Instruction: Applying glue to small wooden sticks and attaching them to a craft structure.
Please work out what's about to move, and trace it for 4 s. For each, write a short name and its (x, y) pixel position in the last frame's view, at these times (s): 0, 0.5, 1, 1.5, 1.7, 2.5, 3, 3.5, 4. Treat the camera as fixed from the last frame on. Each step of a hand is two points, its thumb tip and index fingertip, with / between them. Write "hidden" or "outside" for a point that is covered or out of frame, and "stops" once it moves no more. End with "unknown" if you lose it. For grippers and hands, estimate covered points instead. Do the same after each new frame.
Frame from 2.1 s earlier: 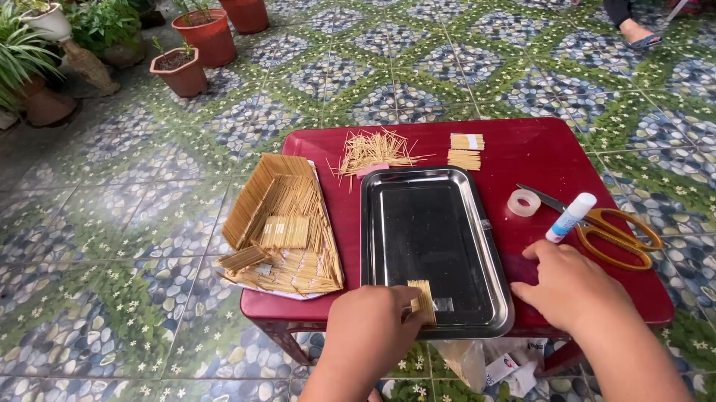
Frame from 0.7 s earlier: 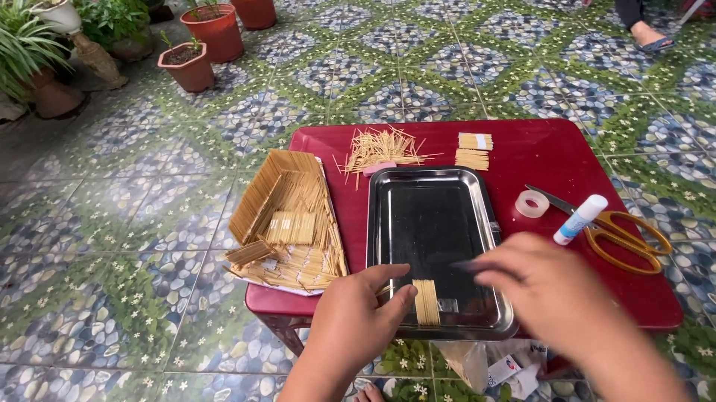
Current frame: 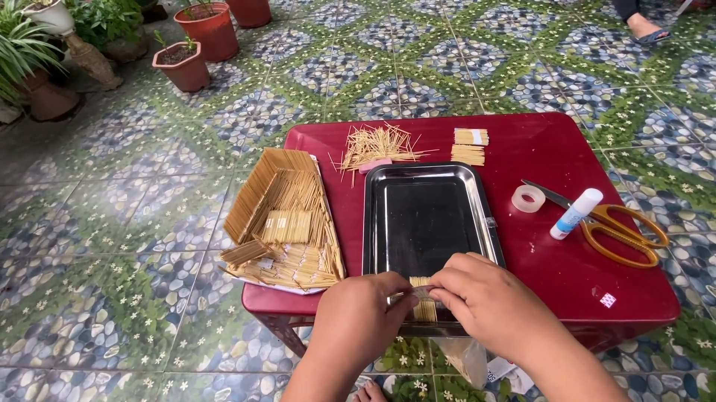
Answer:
translucent purple protractor: (423, 293) (420, 295) (421, 294) (422, 288) (419, 291) (420, 283) (419, 276) (418, 276) (420, 291)
left hand: (414, 300)/(406, 295) (406, 299)/(400, 306) (388, 306)/(393, 311) (402, 295)/(398, 303) (388, 306)/(391, 309) (389, 297)/(390, 298) (390, 287)/(393, 290) (382, 294)/(387, 295) (395, 296)/(391, 307)
right hand: (435, 293)/(432, 292) (437, 295)/(440, 301) (437, 296)/(441, 301) (439, 292)/(438, 292) (440, 291)/(442, 296) (438, 285)/(437, 286) (438, 278)/(438, 276) (437, 276)/(440, 282) (439, 292)/(440, 293)

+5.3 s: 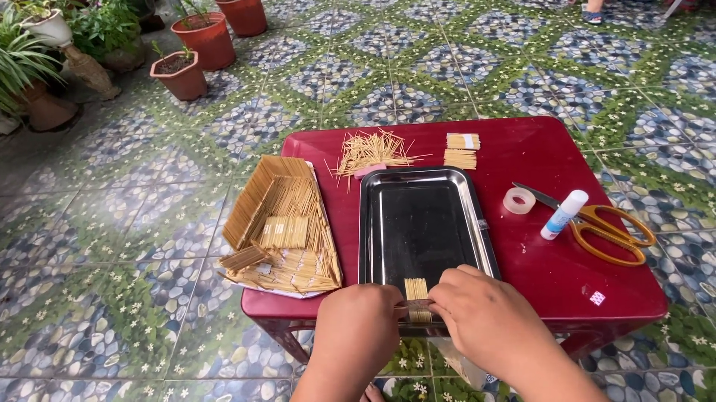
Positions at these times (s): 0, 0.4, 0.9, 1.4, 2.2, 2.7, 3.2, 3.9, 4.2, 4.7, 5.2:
translucent purple protractor: (415, 305) (416, 315) (415, 301) (414, 296) (531, 271) stops
small bunch of toothpicks: hidden hidden hidden hidden (368, 265) (406, 285) (412, 295) (386, 283) (388, 286) (377, 284) (381, 285)
single toothpick: hidden hidden hidden hidden hidden hidden hidden (402, 263) (408, 269) (419, 280) (420, 281)
left hand: (379, 321)/(386, 324) (395, 321)/(390, 329) (398, 307)/(389, 315) (391, 303)/(387, 312) (380, 284)/(393, 272) (410, 298)/(423, 302) (417, 311)/(439, 312) (421, 280)/(424, 282) (424, 290)/(419, 300) (411, 285)/(408, 295) (416, 286)/(410, 299)
right hand: (436, 308)/(446, 316) (438, 313)/(450, 325) (438, 305)/(445, 310) (437, 299)/(439, 301) (545, 268)/(546, 270) (436, 283)/(426, 268) (430, 284)/(436, 309) (429, 287)/(432, 304) (438, 290)/(406, 261) (439, 290)/(426, 272) (433, 294)/(409, 264)

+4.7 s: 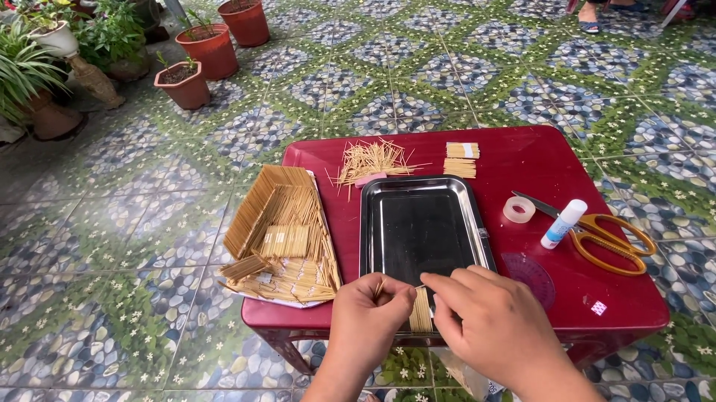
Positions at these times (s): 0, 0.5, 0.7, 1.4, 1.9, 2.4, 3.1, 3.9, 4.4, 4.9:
small bunch of toothpicks: (378, 290) (382, 292) (378, 290) (378, 291) (385, 295) (381, 292) (384, 293) (384, 289) (387, 291) (402, 300)
single toothpick: (421, 287) (421, 287) (421, 288) (423, 284) (416, 281) (409, 277) (423, 280) (417, 276) (424, 277) (425, 291)
left hand: (412, 292)/(409, 302) (417, 293)/(412, 306) (413, 294)/(410, 303) (415, 292)/(414, 301) (421, 298)/(418, 309) (416, 294)/(416, 300) (419, 297)/(414, 307) (413, 286)/(418, 297) (421, 290)/(414, 307) (431, 300)/(429, 315)
right hand: (440, 297)/(427, 279) (435, 301)/(410, 271) (445, 298)/(425, 282) (449, 295)/(428, 276) (437, 302)/(412, 274) (436, 310)/(444, 326) (455, 292)/(432, 253) (452, 294)/(425, 253) (441, 284)/(432, 265) (433, 291)/(428, 292)

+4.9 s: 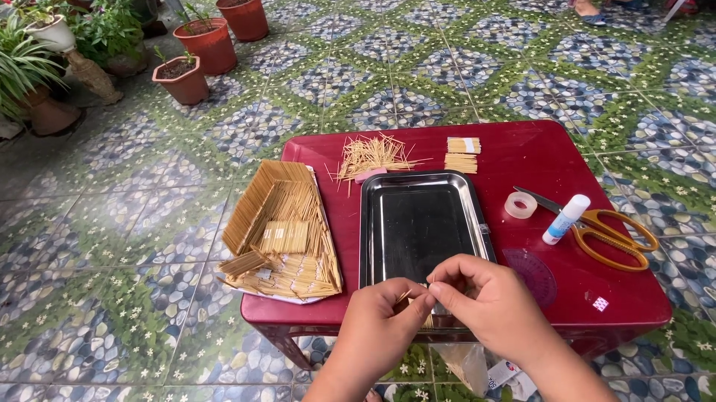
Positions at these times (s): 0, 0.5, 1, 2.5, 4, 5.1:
single toothpick: (426, 287) (438, 296) (433, 302) stops
left hand: (432, 296)/(430, 311) (416, 296)/(421, 301) (415, 299)/(418, 301) (419, 338)/(422, 332) (419, 342)/(424, 344) (424, 348)/(418, 346)
right hand: (435, 287)/(429, 288) (440, 292)/(436, 282) (435, 296)/(432, 289) (435, 297)/(429, 292) (435, 299)/(429, 298) (449, 294)/(430, 294)

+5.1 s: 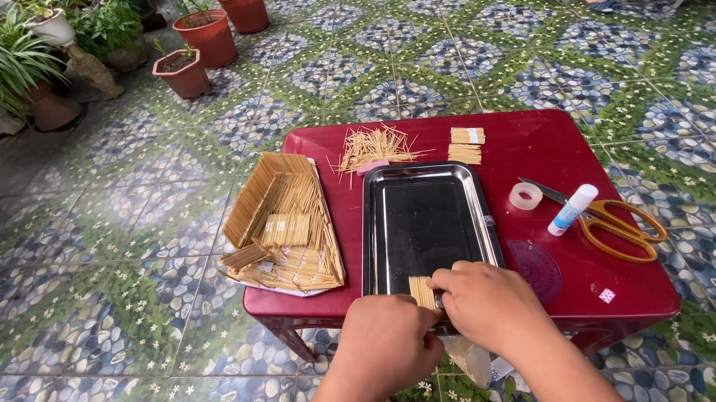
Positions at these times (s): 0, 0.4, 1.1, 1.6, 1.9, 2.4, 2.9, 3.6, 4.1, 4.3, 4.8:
left hand: (426, 340)/(420, 338) (429, 338)/(420, 336) (416, 304)/(429, 286) (427, 308)/(419, 298) (433, 308)/(418, 297) (432, 307)/(418, 300) (423, 308)/(427, 295) (428, 306)/(424, 305) (430, 302)/(419, 308) stops
right hand: (451, 286)/(432, 285) (450, 286)/(433, 287) (452, 291)/(453, 301) (450, 292)/(453, 306) (454, 292)/(455, 306) (453, 292)/(458, 307) (453, 289)/(453, 303) (449, 291)/(450, 307) (449, 295)/(454, 313) (447, 297)/(452, 315) (451, 302)/(455, 318)

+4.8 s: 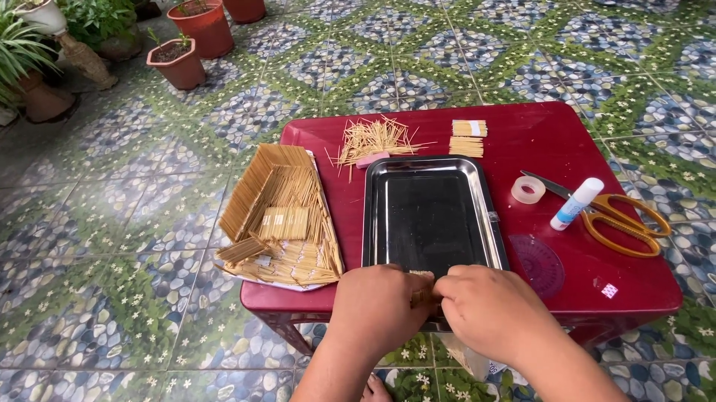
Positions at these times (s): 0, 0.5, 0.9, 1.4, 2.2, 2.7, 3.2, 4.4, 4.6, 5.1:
small bunch of toothpicks: hidden hidden hidden hidden hidden hidden (386, 258) (412, 266) (410, 263) (402, 265)
left hand: (434, 297)/(420, 302) (427, 299)/(425, 296) (424, 298)/(429, 276) (410, 299)/(410, 296) (412, 303)/(405, 291) (413, 299)/(412, 294) (397, 265)/(403, 269) (427, 271)/(436, 289) (424, 265)/(437, 277) (427, 263)/(423, 280)
right hand: (451, 296)/(455, 312) (450, 294)/(450, 313) (450, 285)/(444, 302) (441, 294)/(441, 307) (439, 292)/(432, 302) (440, 296)/(440, 310) (460, 261)/(441, 254) (441, 264)/(442, 275) (448, 261)/(445, 273) (438, 269)/(435, 274)

